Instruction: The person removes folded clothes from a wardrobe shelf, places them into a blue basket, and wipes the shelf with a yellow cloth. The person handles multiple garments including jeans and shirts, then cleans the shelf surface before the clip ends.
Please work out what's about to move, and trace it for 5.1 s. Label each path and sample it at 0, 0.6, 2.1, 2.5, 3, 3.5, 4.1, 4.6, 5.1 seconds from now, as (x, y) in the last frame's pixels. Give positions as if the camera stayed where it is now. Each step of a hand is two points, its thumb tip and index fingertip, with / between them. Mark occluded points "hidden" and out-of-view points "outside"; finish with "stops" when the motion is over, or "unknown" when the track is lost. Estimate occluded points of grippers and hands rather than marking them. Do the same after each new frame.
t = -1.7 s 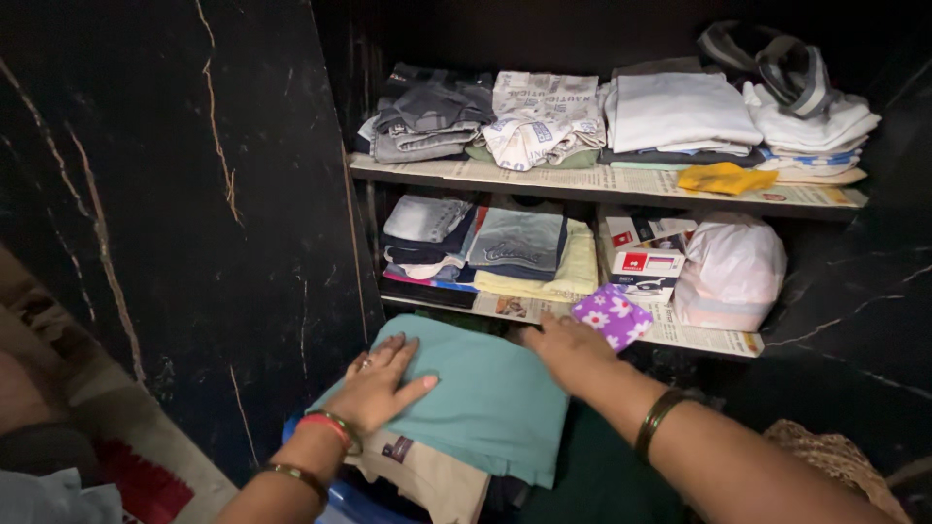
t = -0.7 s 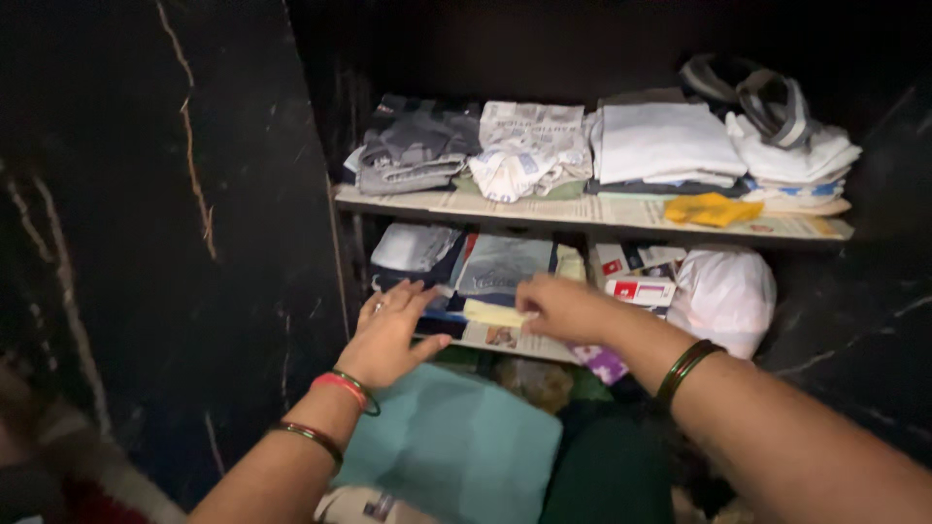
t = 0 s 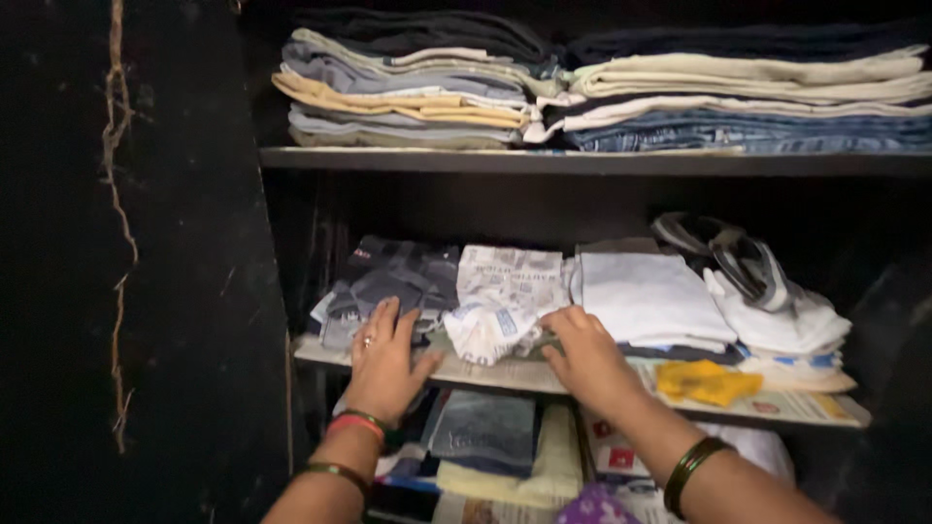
dark grey plaid shirt: (398, 277) (398, 277) (416, 276) (415, 273) (443, 310) (484, 312) (639, 440) outside outside
left hand: (438, 357)/(414, 307) (438, 339)/(407, 301) (404, 267)/(392, 266) (408, 285)/(415, 266) (447, 267)/(445, 251) (491, 257)/(487, 241) (535, 269)/(585, 300) (552, 484)/(576, 452) (513, 466)/(556, 455)
right hand: (545, 352)/(543, 325) (490, 330)/(502, 302) (493, 338)/(505, 308) (487, 336)/(501, 307) (520, 328)/(523, 311) (517, 301)/(502, 312) (624, 377)/(592, 339) (614, 449)/(582, 409) (582, 452)/(562, 425)

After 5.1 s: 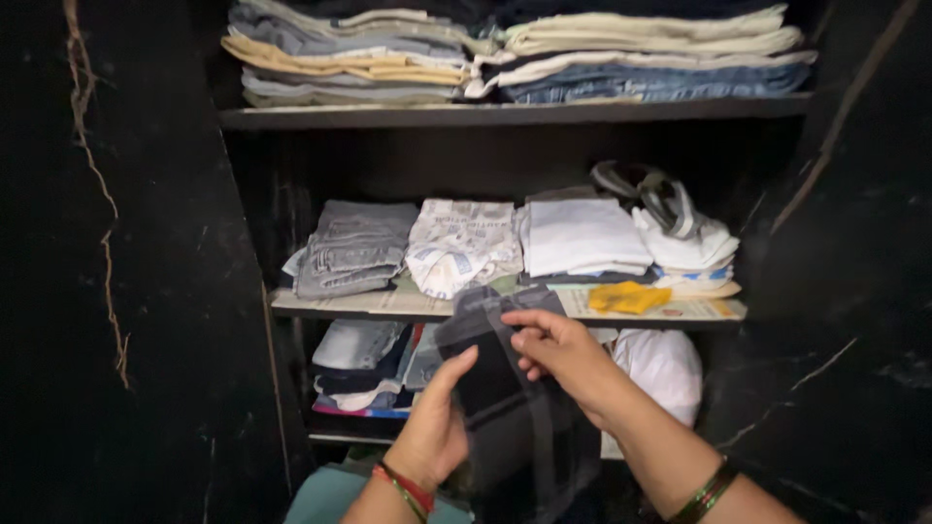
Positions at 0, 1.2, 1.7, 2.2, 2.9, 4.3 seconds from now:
dark grey plaid shirt: (521, 410) outside outside outside hidden hidden
left hand: (460, 348)/(495, 341) outside/(418, 515) (413, 487)/(415, 457) (395, 349)/(394, 332) (362, 248)/(346, 228) (291, 241)/(305, 246)
right hand: (516, 338)/(503, 323) (442, 517)/(437, 476) (469, 444)/(468, 412) (484, 334)/(488, 298) (450, 252)/(446, 245) (381, 269)/(383, 239)

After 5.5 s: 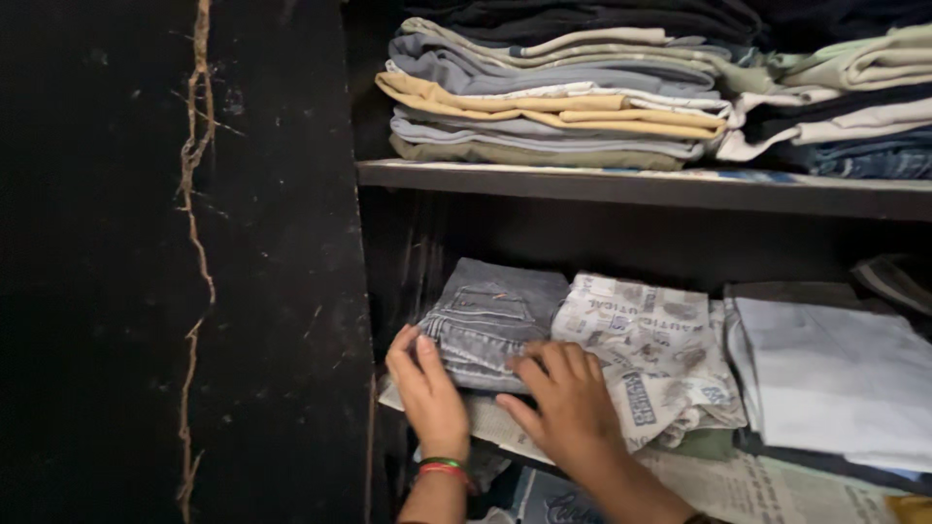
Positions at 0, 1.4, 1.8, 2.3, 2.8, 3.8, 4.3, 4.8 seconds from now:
folded grey jeans: (488, 323) (534, 305) (647, 349) outside outside outside hidden hidden
left hand: (422, 340)/(415, 329) (484, 310)/(487, 258) (614, 297)/(577, 225) (531, 459)/(531, 423) outside outside (536, 484)/(525, 442) (566, 469)/(525, 433)
right hand: (503, 402)/(514, 365) (603, 306)/(591, 259) (678, 336)/(779, 248) (693, 518)/(652, 514) outside outside (653, 468)/(656, 442) (602, 421)/(627, 355)

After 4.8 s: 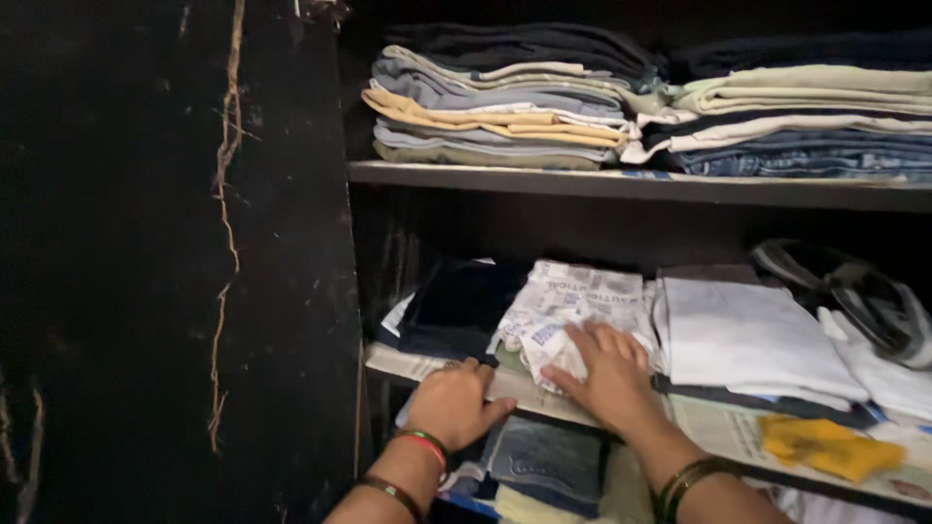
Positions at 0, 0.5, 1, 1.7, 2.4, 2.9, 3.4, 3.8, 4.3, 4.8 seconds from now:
black garment: (463, 306) (463, 306) (474, 295) (473, 299) (470, 297) (472, 297) (485, 375) outside outside outside
left hand: (515, 403)/(486, 381) (481, 365)/(479, 327) (457, 337)/(461, 316) (447, 351)/(457, 319) (446, 341)/(448, 319) (451, 342)/(452, 316) (476, 341)/(488, 351) (593, 445)/(601, 453) outside (649, 497)/(633, 474)
right hand: (546, 371)/(568, 321) (551, 377)/(574, 325) (553, 378)/(575, 331) (555, 378)/(578, 330) (553, 379)/(576, 330) (552, 379)/(575, 333) (564, 382)/(570, 341) (638, 429)/(630, 425) outside/(682, 520) outside/(706, 500)

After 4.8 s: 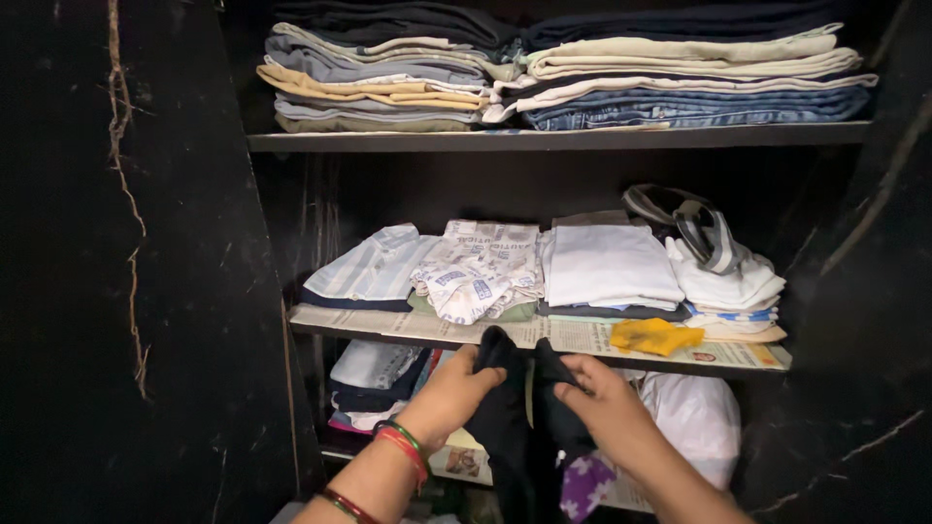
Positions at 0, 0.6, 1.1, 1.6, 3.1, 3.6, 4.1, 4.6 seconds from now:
black garment: (524, 422) (541, 399) (527, 414) (550, 453) outside outside outside outside
left hand: (501, 372)/(497, 362) (565, 432)/(546, 342) (499, 354)/(521, 352) (529, 358)/(556, 349) outside outside (616, 411)/(675, 418) (588, 397)/(652, 418)
right hand: (558, 389)/(549, 372) (569, 349)/(568, 351) (542, 369)/(533, 343) (544, 389)/(560, 299) outside outside outside outside

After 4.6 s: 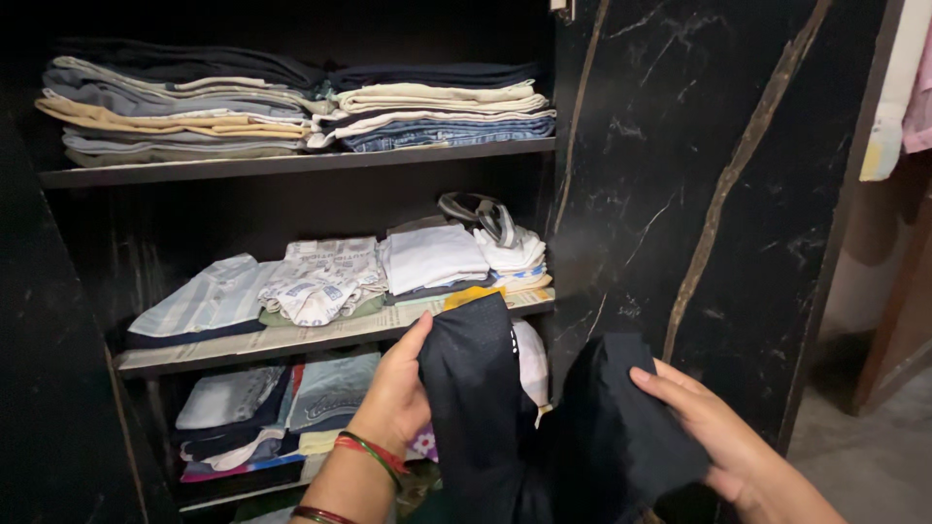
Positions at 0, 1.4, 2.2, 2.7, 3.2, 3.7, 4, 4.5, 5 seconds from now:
black garment: (546, 437) (687, 407) outside outside hidden hidden hidden hidden hidden
left hand: (427, 314)/(468, 319) (613, 333)/(657, 327) (885, 427)/(846, 381) outside outside outside outside (636, 368)/(651, 383) (471, 325)/(482, 332)
right hand: (642, 374)/(634, 370) (733, 341)/(684, 346) (912, 439)/(865, 415) outside unknown

